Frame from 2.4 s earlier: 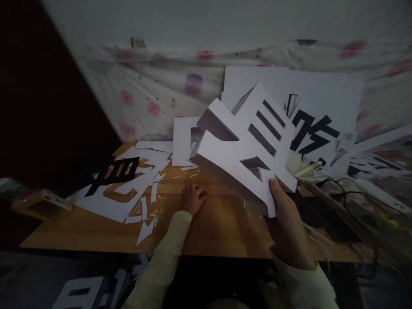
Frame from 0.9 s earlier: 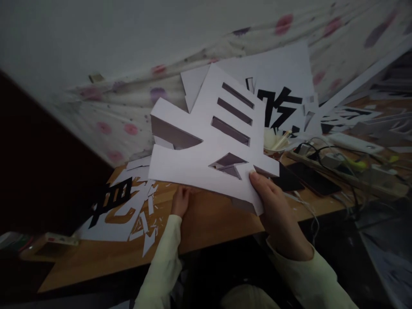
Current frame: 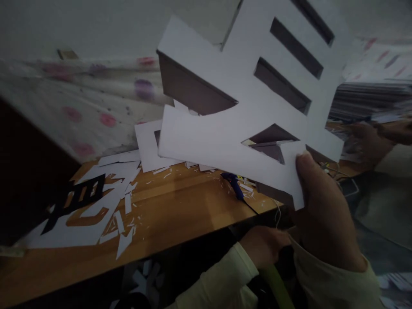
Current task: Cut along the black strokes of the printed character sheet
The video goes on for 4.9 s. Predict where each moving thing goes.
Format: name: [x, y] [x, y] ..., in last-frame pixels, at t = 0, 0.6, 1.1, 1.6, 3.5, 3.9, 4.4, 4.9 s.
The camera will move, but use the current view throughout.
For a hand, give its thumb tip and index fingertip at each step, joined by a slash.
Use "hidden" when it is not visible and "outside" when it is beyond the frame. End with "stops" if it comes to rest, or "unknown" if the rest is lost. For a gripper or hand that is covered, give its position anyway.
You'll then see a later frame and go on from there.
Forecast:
white 3D paper character 县: [264, 99] [186, 161] [185, 178] [186, 179] [187, 196] [186, 195] stops
left hand: [285, 245]/[296, 245] [144, 187]/[153, 183] [165, 195]/[163, 194] [169, 196]/[166, 194] unknown
right hand: [297, 151]/[275, 158] [209, 178]/[207, 180] [200, 181]/[200, 179] [197, 182]/[199, 177] [201, 197]/[207, 207] [205, 194]/[211, 207] [191, 199]/[195, 179] [191, 193]/[196, 184]

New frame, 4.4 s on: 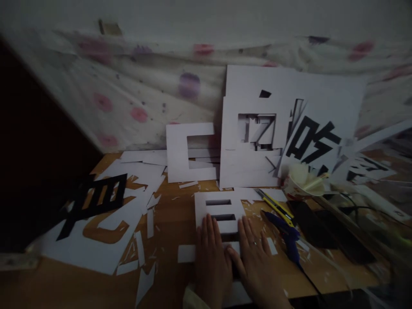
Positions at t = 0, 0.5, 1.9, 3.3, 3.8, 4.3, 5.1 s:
left hand: [223, 243]/[215, 219] [222, 241]/[215, 222] [216, 198]/[205, 187] [209, 191]/[204, 186] [229, 200]/[226, 194] stops
right hand: [228, 247]/[237, 220] [232, 242]/[234, 225] [230, 267]/[242, 234] [236, 259]/[241, 234] stops

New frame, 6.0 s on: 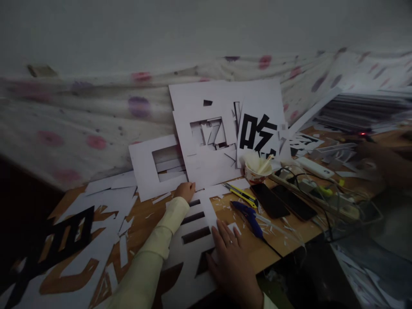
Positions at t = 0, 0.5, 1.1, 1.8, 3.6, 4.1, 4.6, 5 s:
white 3D paper character 县: [194, 243] [195, 243] [199, 246] [189, 222] [187, 214] [188, 210] [189, 204] [188, 198]
right hand: [213, 253]/[212, 229] [209, 253]/[213, 230] [221, 259]/[227, 236] [224, 183]/[217, 172] [223, 184]/[207, 187] [223, 194]/[210, 190] [218, 182]/[211, 189] [212, 173]/[209, 180]

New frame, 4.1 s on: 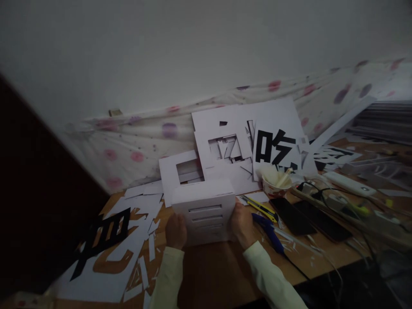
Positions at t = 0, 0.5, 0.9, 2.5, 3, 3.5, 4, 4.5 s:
white 3D paper character 县: [205, 216] [206, 211] [206, 206] hidden hidden [181, 183] stops
left hand: [179, 214]/[184, 218] [181, 204]/[184, 211] [182, 193]/[186, 202] unknown
right hand: [237, 202]/[225, 199] [232, 191]/[227, 199] [227, 183]/[224, 190] unknown

